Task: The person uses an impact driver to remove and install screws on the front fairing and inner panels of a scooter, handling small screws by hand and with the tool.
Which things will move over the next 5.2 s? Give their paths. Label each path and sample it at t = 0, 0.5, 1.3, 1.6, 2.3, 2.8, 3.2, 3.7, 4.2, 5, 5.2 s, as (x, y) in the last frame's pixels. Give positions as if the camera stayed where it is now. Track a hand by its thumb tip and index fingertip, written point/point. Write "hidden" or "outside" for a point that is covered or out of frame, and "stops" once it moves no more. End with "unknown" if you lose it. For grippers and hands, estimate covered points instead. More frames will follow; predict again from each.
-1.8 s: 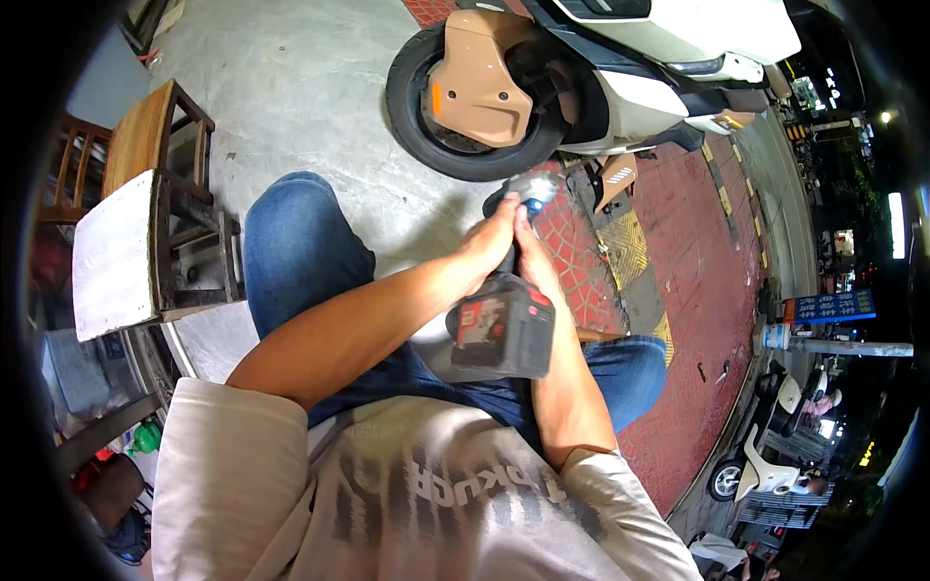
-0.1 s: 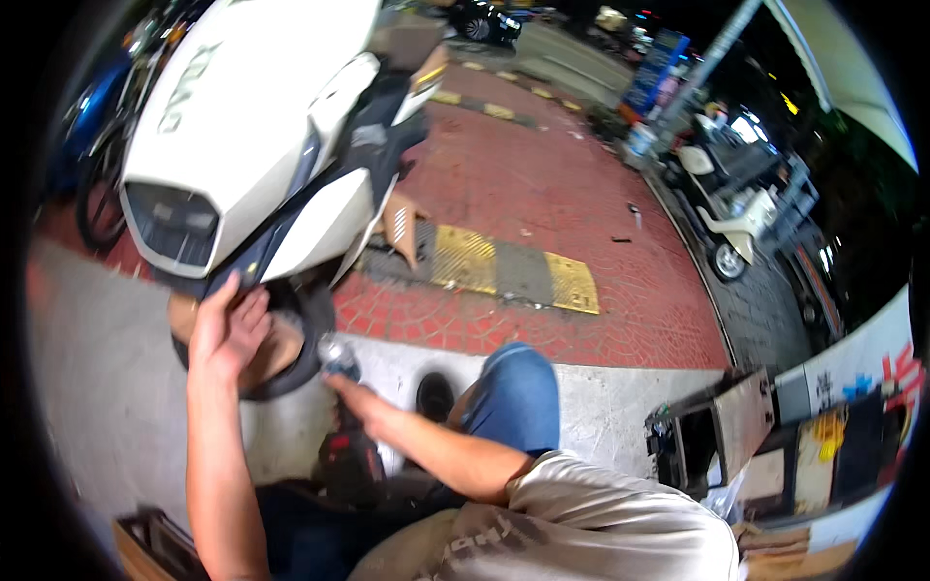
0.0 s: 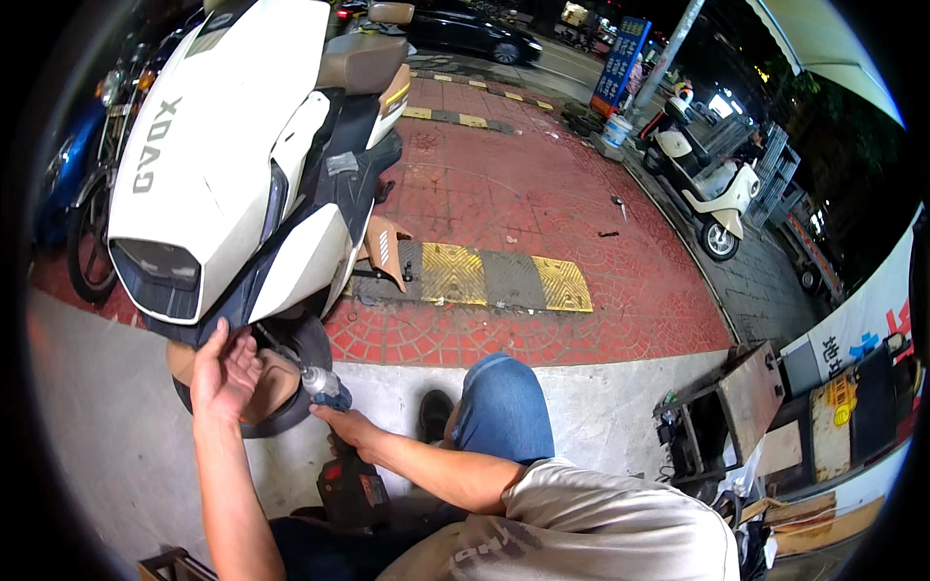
cordless impact driver: (343, 450) (340, 444) (338, 436) (337, 439) (339, 426) (337, 428) (336, 427) (340, 428) (341, 420) (354, 427) (357, 411)
left hand: (221, 322)/(234, 328) (229, 313)/(244, 317) (230, 314)/(248, 316) (230, 318)/(249, 308) (230, 317)/(245, 322) (231, 314)/(244, 324) (233, 312)/(246, 325) (239, 317)/(251, 315) (254, 314)/(255, 300) (263, 300)/(266, 293) (264, 298)/(269, 284)
right hand: (312, 403)/(320, 424) (310, 392)/(323, 414) (308, 385)/(319, 404) (312, 383)/(320, 406) (312, 380)/(323, 398) (310, 382)/(323, 399) (311, 385)/(321, 400) (315, 380)/(327, 395) (312, 381)/(323, 396) (310, 366)/(314, 385) (324, 360)/(334, 378)

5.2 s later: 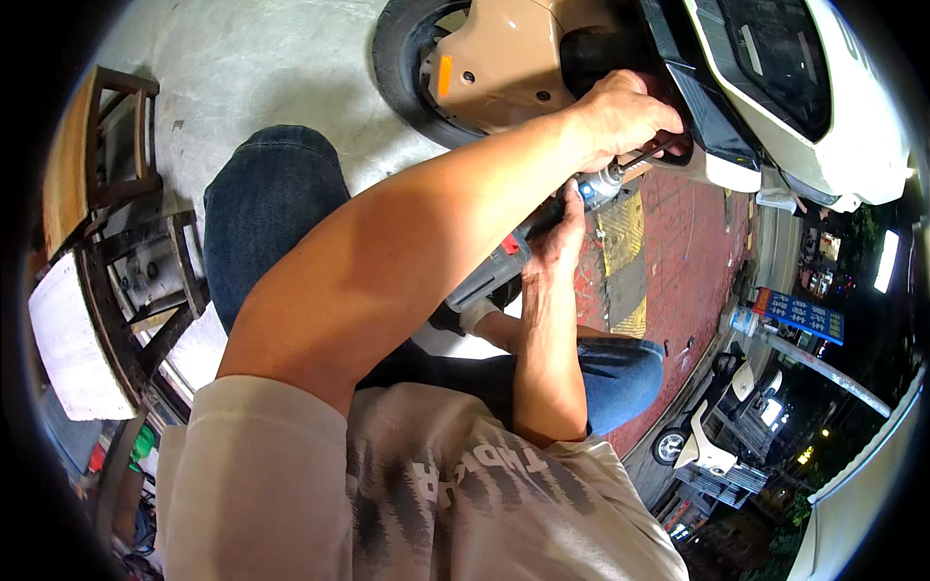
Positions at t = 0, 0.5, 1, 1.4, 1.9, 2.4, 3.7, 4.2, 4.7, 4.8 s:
cordless impact driver: (526, 238) (515, 235) (507, 229) (514, 228) (503, 232) (492, 219) (535, 283) (538, 324) (570, 314) (583, 316)
left hand: (680, 124)/(689, 125) (673, 117)/(673, 110) (660, 114)/(667, 110) (667, 120)/(671, 116) (643, 122)/(646, 120) (638, 112)/(647, 110) (676, 213)/(668, 212) (573, 159)/(565, 158) (562, 234)/(552, 232) (578, 240)/(562, 225)
right hand: (577, 181)/(552, 194) (570, 188)/(545, 199) (557, 186)/(537, 196) (566, 186)/(546, 198) (545, 185)/(529, 199) (539, 170)/(516, 188) (588, 262)/(567, 263) (565, 316)/(555, 315) (612, 310)/(599, 306) (628, 314)/(615, 308)

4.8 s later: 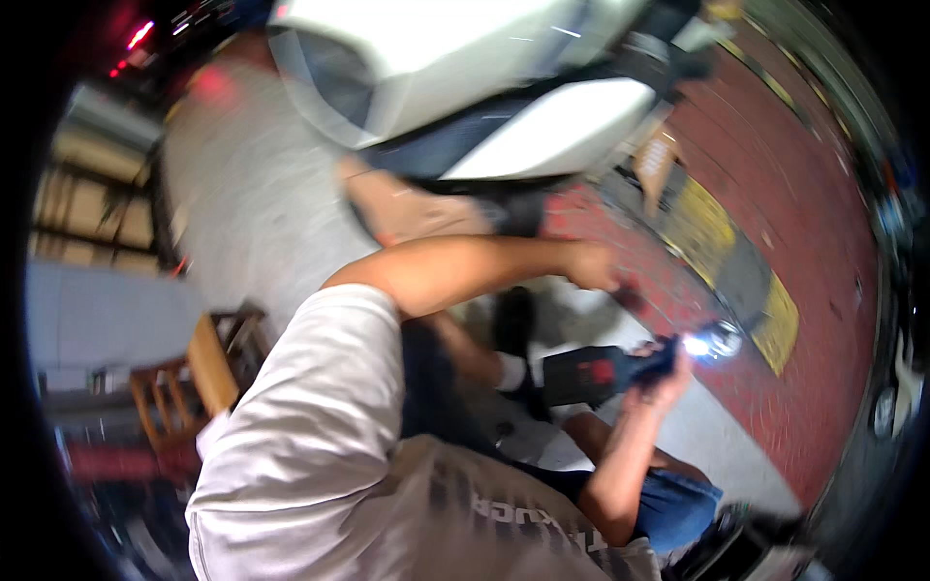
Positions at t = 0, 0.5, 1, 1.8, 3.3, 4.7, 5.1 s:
cordless impact driver: (632, 369) (706, 349) (556, 334) (410, 310) (360, 297) (380, 292) (369, 280)
white-topped wooden stool: (247, 451) (247, 451) (245, 439) (240, 434) (209, 241) (182, 218) (196, 241)
left hand: (610, 291)/(591, 286) (233, 381)/(225, 372) (263, 398)/(263, 380) (241, 388)/(235, 378) (153, 222)/(172, 225) (183, 233)/(185, 241) (353, 274)/(355, 273)
right hand: (685, 339)/(671, 340) (790, 362)/(771, 351) (635, 330)/(612, 315) (434, 261)/(419, 242) (350, 265)/(388, 233) (399, 269)/(409, 256) (359, 229)/(397, 232)

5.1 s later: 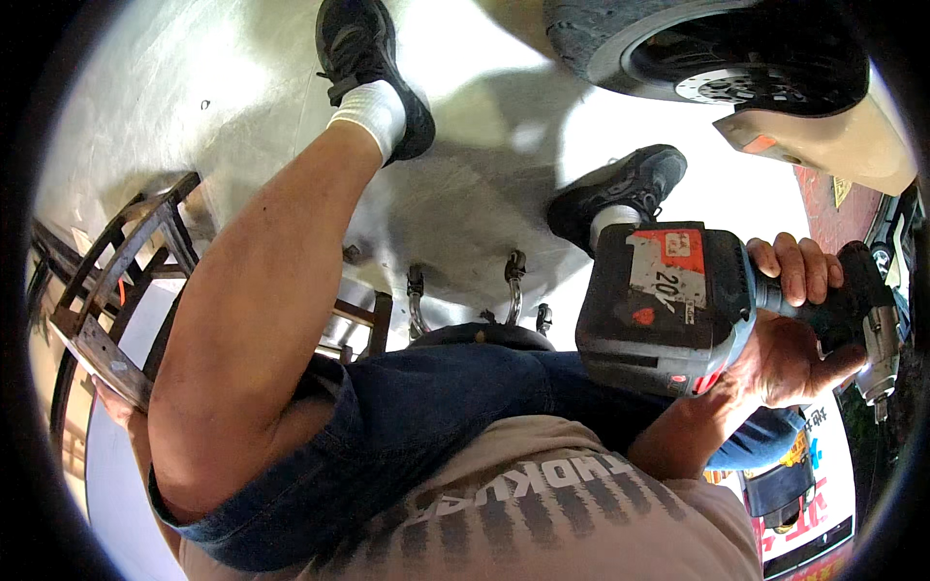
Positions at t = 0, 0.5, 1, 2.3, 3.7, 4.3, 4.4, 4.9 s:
cordless impact driver: (734, 302) (712, 331) (741, 435) (738, 512) (756, 415) (719, 327) (722, 302) (710, 226)
white-topped wooden stool: (119, 312) (121, 303) (124, 320) outside stops
scooter front wheel with tan fender: (734, 61) (734, 61) (734, 61) (760, 75) (818, 211) stops
left hand: (381, 124)/(376, 120) (407, 97)/(396, 87) (110, 370)/(111, 366) (788, 57)/outside unknown
right hand: (863, 379)/(837, 277) (844, 407)/(820, 304) (835, 484)/(850, 405) (824, 508)/(819, 499) (833, 433)/(819, 410) (803, 309)/(772, 299) (808, 279)/(774, 272) (799, 200)/(760, 199)

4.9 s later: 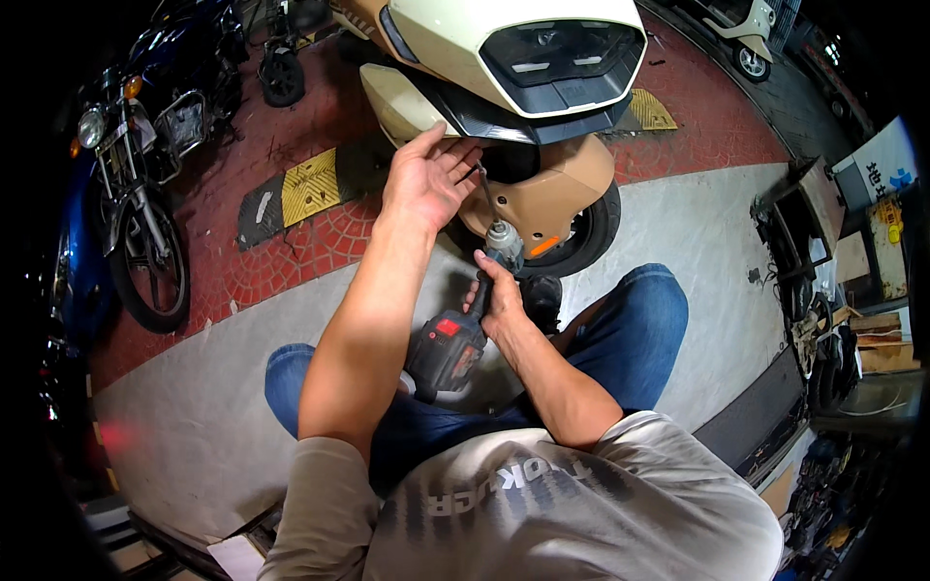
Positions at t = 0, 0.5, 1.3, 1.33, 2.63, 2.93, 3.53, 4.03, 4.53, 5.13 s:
cordless impact driver: (469, 311) (447, 298) (441, 298) (440, 299) (442, 297) (439, 297) (435, 300) stops
left hand: (440, 125)/(460, 130) (464, 148)/(469, 140) stops
right hand: (478, 251)/(480, 273) (451, 240)/(450, 262) (443, 242)/(436, 261) (443, 241)/(437, 261) (441, 240)/(435, 259) (439, 237)/(433, 257) (431, 241)/(427, 260) (428, 244)/(418, 260) stops

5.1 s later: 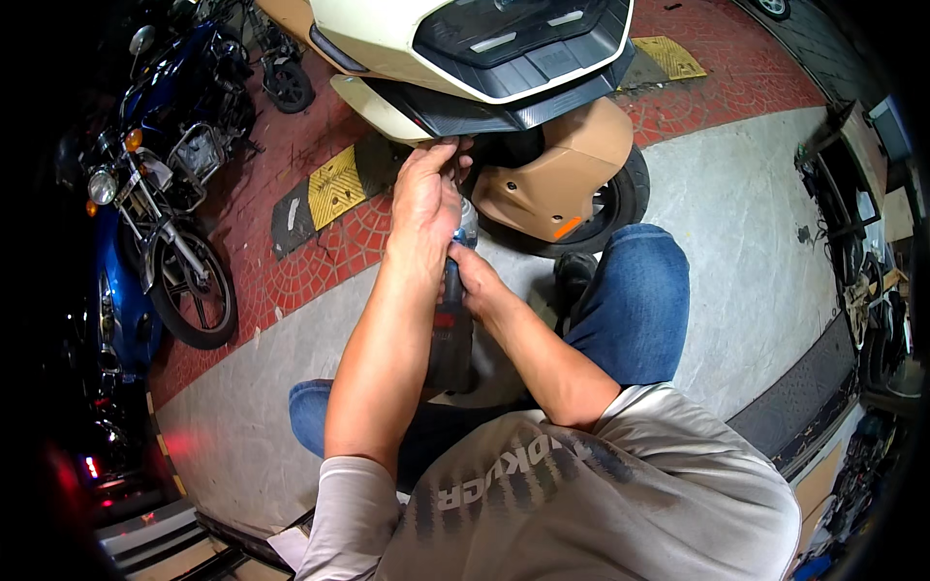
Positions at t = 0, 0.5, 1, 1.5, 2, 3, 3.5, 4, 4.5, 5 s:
cordless impact driver: (453, 298) (455, 294) (428, 296) (439, 296) (428, 296) (433, 321) (435, 334) (432, 300) (439, 302) (443, 291)
left hand: (450, 140)/(449, 129) (445, 139)/(449, 131) (433, 123)/(439, 114) (422, 141)/(418, 137) (419, 122)/(426, 140) (405, 138)/(421, 154) (380, 140)/(400, 157) (398, 131)/(417, 144) (391, 117)/(424, 126) (424, 137)/(436, 118)
right hand: (439, 239)/(439, 260) (451, 237)/(444, 257) (436, 236)/(419, 253) (430, 250)/(421, 263) (419, 262)/(407, 274) (420, 269)/(403, 275) (409, 270)/(393, 278) (410, 262)/(411, 282) (416, 253)/(414, 272) (430, 244)/(430, 261)

